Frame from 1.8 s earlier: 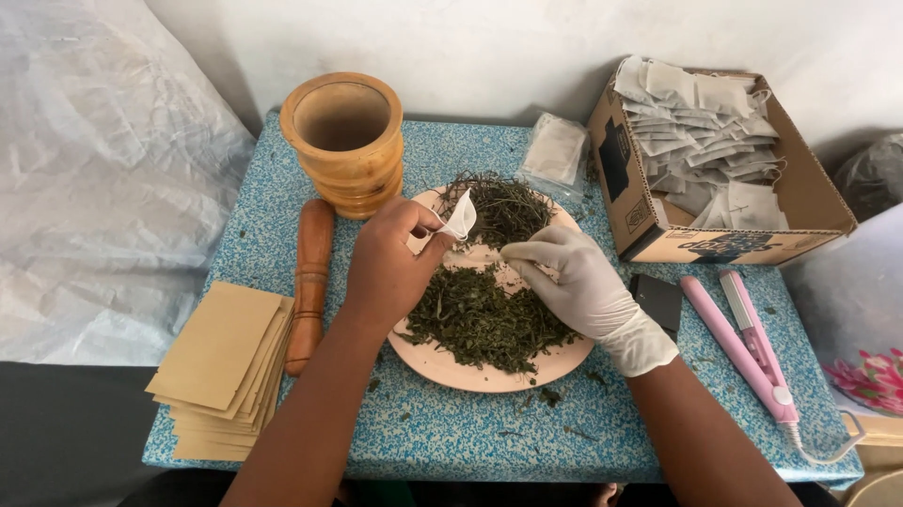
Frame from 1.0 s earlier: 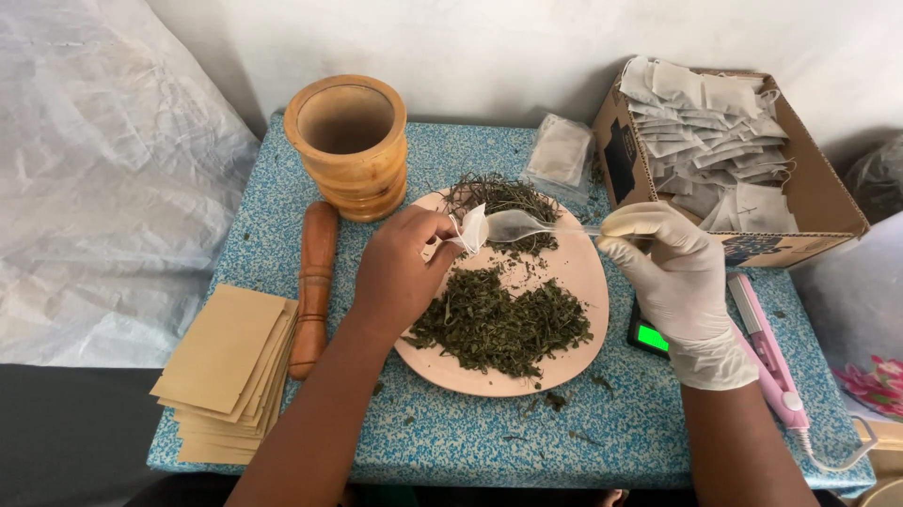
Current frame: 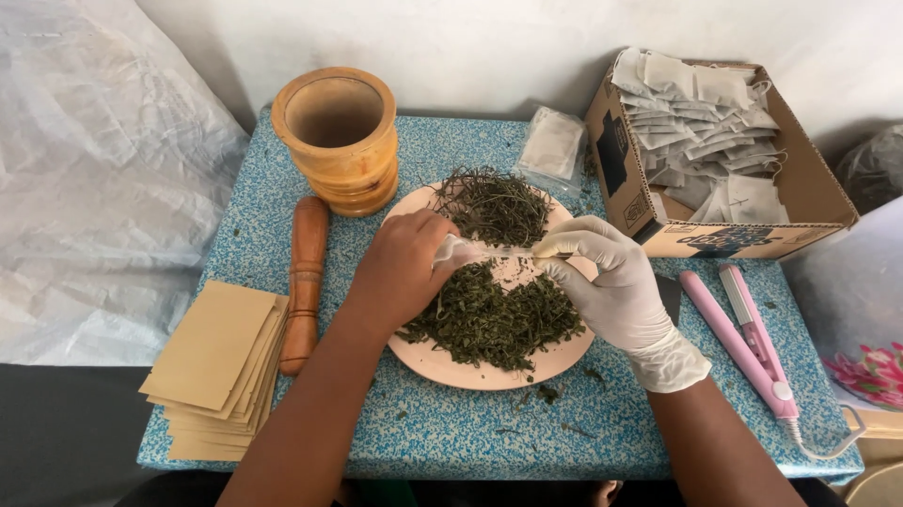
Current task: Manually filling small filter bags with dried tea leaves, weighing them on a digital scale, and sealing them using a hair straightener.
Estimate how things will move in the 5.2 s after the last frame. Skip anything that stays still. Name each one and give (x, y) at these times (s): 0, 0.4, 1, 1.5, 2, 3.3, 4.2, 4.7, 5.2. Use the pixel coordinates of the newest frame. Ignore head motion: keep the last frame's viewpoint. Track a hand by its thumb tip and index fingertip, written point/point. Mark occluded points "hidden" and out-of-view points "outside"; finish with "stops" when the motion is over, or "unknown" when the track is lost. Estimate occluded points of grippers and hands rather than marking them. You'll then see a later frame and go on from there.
white tea filter bag: (451, 251) (456, 246) (464, 240) (440, 220) (438, 223) (469, 247) (453, 247) (450, 229) (443, 222)
clear plastic spoon: (505, 252) (485, 257) (514, 242) (480, 191) (478, 189) (504, 236) (554, 210) (581, 258) (531, 258)
left hand: (472, 256)/(456, 241) (485, 256)/(468, 242) (453, 253)/(469, 215) (441, 228)/(443, 205) (440, 227)/(436, 210) (466, 252)/(480, 229) (483, 263)/(472, 212) (467, 236)/(466, 196) (462, 224)/(449, 170)
right hand: (536, 259)/(533, 245) (512, 270)/(507, 261) (538, 254)/(536, 239) (504, 294)/(509, 290) (515, 270)/(513, 263) (511, 231)/(509, 220) (589, 207)/(583, 200) (583, 217)/(583, 210) (541, 225)/(538, 222)

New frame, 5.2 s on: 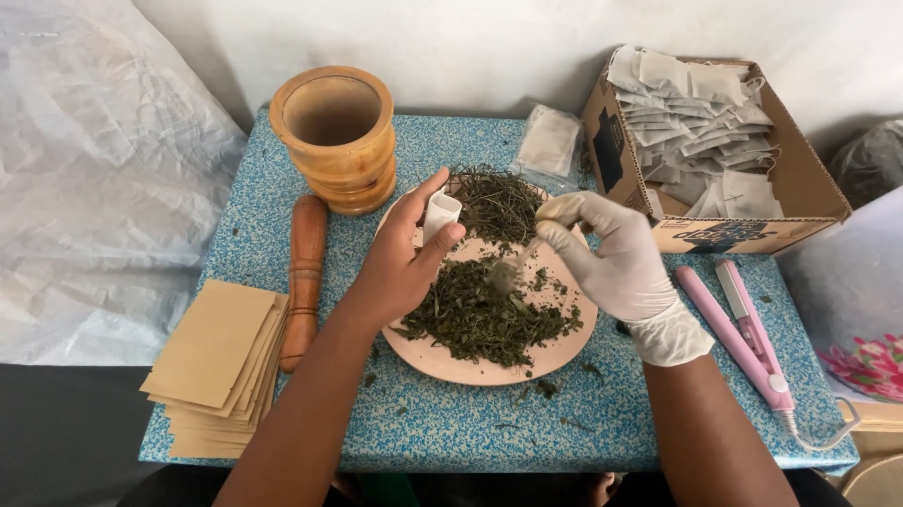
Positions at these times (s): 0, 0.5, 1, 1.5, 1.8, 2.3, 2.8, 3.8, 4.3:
white tea filter bag: (440, 217) (450, 228) (453, 228) (454, 232) (456, 237) (471, 240) (475, 224) (462, 214) (460, 216)
clear plastic spoon: (528, 252) (550, 227) (541, 237) (550, 225) (573, 197) (533, 217) (521, 216) (561, 218) (533, 243)
left hand: (458, 218)/(445, 165) (471, 236)/(459, 193) (473, 239)/(460, 193) (478, 246)/(460, 194) (480, 258)/(466, 201) (485, 261)/(479, 206) (476, 253)/(471, 183) (461, 243)/(453, 171) (463, 244)/(446, 165)
right hand: (537, 219)/(534, 216) (552, 198)/(559, 193) (553, 201)/(554, 211) (570, 186)/(566, 196) (610, 165)/(603, 173) (561, 189)/(558, 196) (530, 213)/(535, 204) (580, 183)/(583, 188) (541, 207)/(544, 216)

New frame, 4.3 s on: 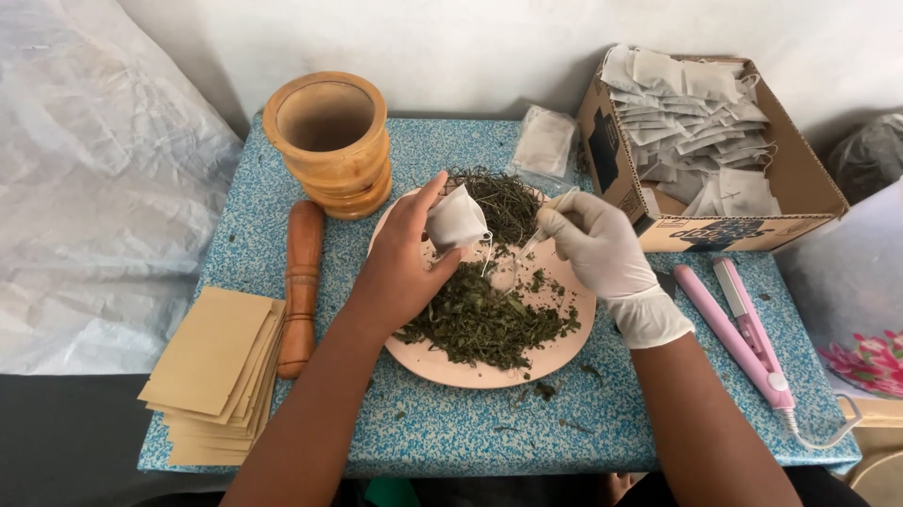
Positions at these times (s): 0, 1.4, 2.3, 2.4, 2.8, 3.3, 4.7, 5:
white tea filter bag: (456, 220) (454, 221) (477, 228) (470, 223) (442, 194) (451, 220) (501, 241) (493, 241)
clear plastic spoon: (531, 245) (577, 203) (526, 219) (552, 212) (538, 212) (491, 266) hidden hidden
left hand: (459, 247)/(441, 169) (458, 246)/(438, 165) (469, 252)/(471, 194) (463, 247)/(463, 188) (445, 217)/(440, 173) (429, 213)/(459, 207) (475, 234)/(483, 238) (468, 228)/(476, 233)
right hand: (537, 209)/(541, 218) (612, 161)/(607, 177) (548, 202)/(553, 200) (569, 206)/(578, 203) (566, 186)/(569, 192) (514, 273)/(517, 267) (486, 234)/(504, 190) (491, 227)/(507, 190)

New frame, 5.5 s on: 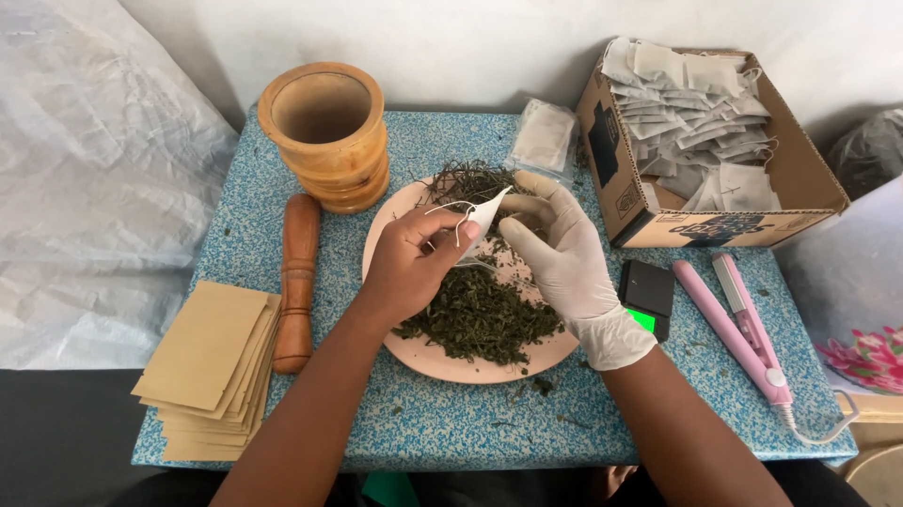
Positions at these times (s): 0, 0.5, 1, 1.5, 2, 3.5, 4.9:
white tea filter bag: (481, 220) (481, 221) (517, 191) (643, 243) (657, 272) stops
left hand: (465, 220)/(476, 221) (455, 214)/(451, 178) (495, 223)/(508, 194) (630, 253)/(645, 236) (642, 280)/(639, 283) (648, 292)/(650, 279) (646, 294)/(649, 277)
right hand: (492, 222)/(513, 174) (498, 221)/(517, 221) (517, 211)/(514, 193) (662, 259)/(660, 234) (664, 285)/(658, 267) (677, 284)/(670, 265) (670, 284)/(669, 264)

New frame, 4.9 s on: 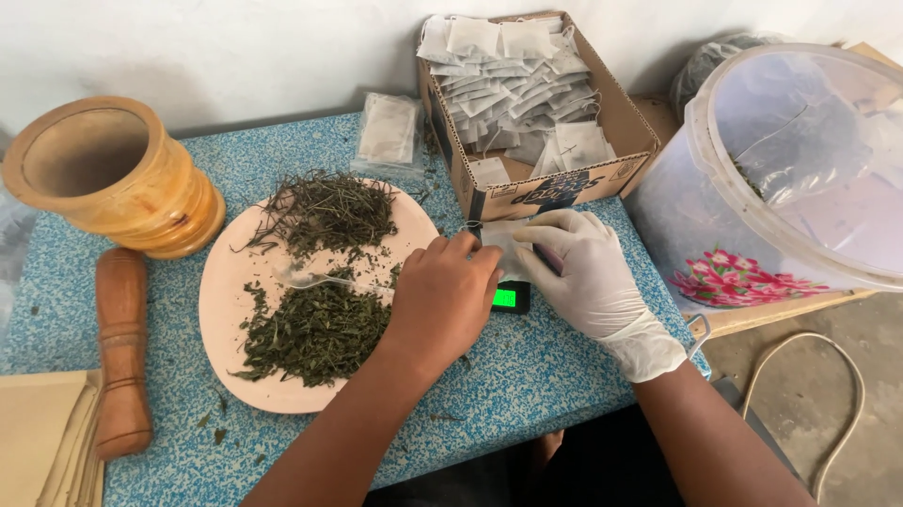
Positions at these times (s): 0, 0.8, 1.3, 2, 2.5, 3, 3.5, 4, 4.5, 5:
white tea filter bag: (505, 248) (499, 251) (435, 223) (302, 247) (298, 252) (311, 260) (309, 258) (310, 258) (315, 249) (311, 225)
clear plastic spoon: (343, 282) (343, 282) (343, 282) (374, 280) (402, 203) (395, 194) (392, 191) (390, 191) (390, 201) (392, 192)
left hand: (493, 273)/(495, 255) (477, 249)/(478, 234) (411, 241)/(411, 234) (281, 239)/(288, 219) (281, 242)/(286, 247) (304, 254)/(301, 251) (304, 257)/(304, 253) (305, 256)/(303, 256) (295, 249)/(301, 237) (295, 253)/(281, 200)
right hand: (519, 256)/(517, 236) (511, 259)/(518, 254) (439, 255)/(446, 249) (370, 293)/(367, 282) (401, 183)/(419, 175) (410, 171)/(429, 164) (418, 169)/(439, 164) (418, 169)/(439, 163) (409, 178)/(429, 165) (421, 169)/(451, 160)

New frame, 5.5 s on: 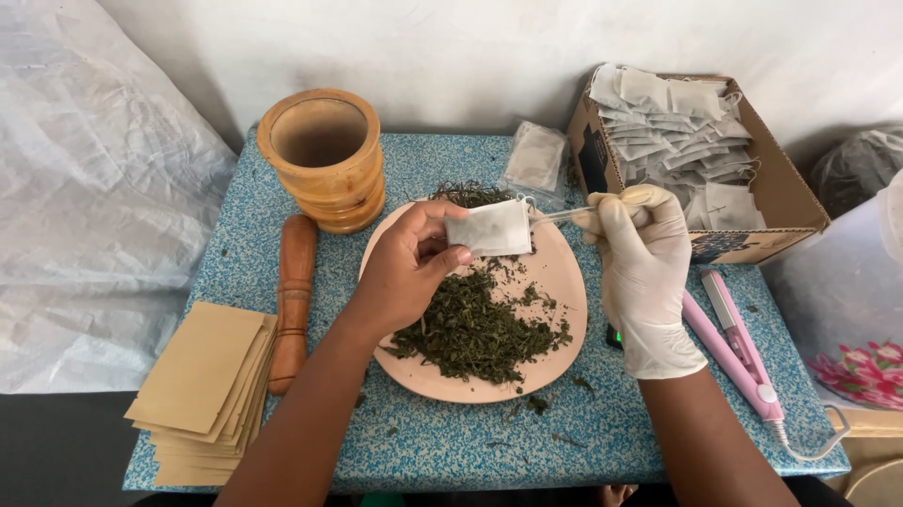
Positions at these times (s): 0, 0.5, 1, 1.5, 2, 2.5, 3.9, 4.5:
white tea filter bag: (488, 230) (484, 237) (486, 233) (465, 222) (442, 195) (490, 229) (511, 260) (517, 262)
clear plastic spoon: (556, 214) (548, 224) (555, 218) (580, 217) (525, 246) (506, 317) stops
left hand: (468, 248)/(466, 213) (466, 247)/(468, 213) (463, 249)/(466, 213) (439, 244)/(438, 206) (409, 211)/(405, 190) (483, 255)/(470, 221) (483, 260)/(490, 260) (481, 254)/(489, 252)
right hand: (608, 201)/(627, 200) (590, 210)/(611, 207) (599, 203)/(619, 202) (630, 192)/(646, 196) (561, 227)/(578, 224) (525, 248)/(523, 236) (524, 244)/(542, 208) (520, 253)/(549, 214)

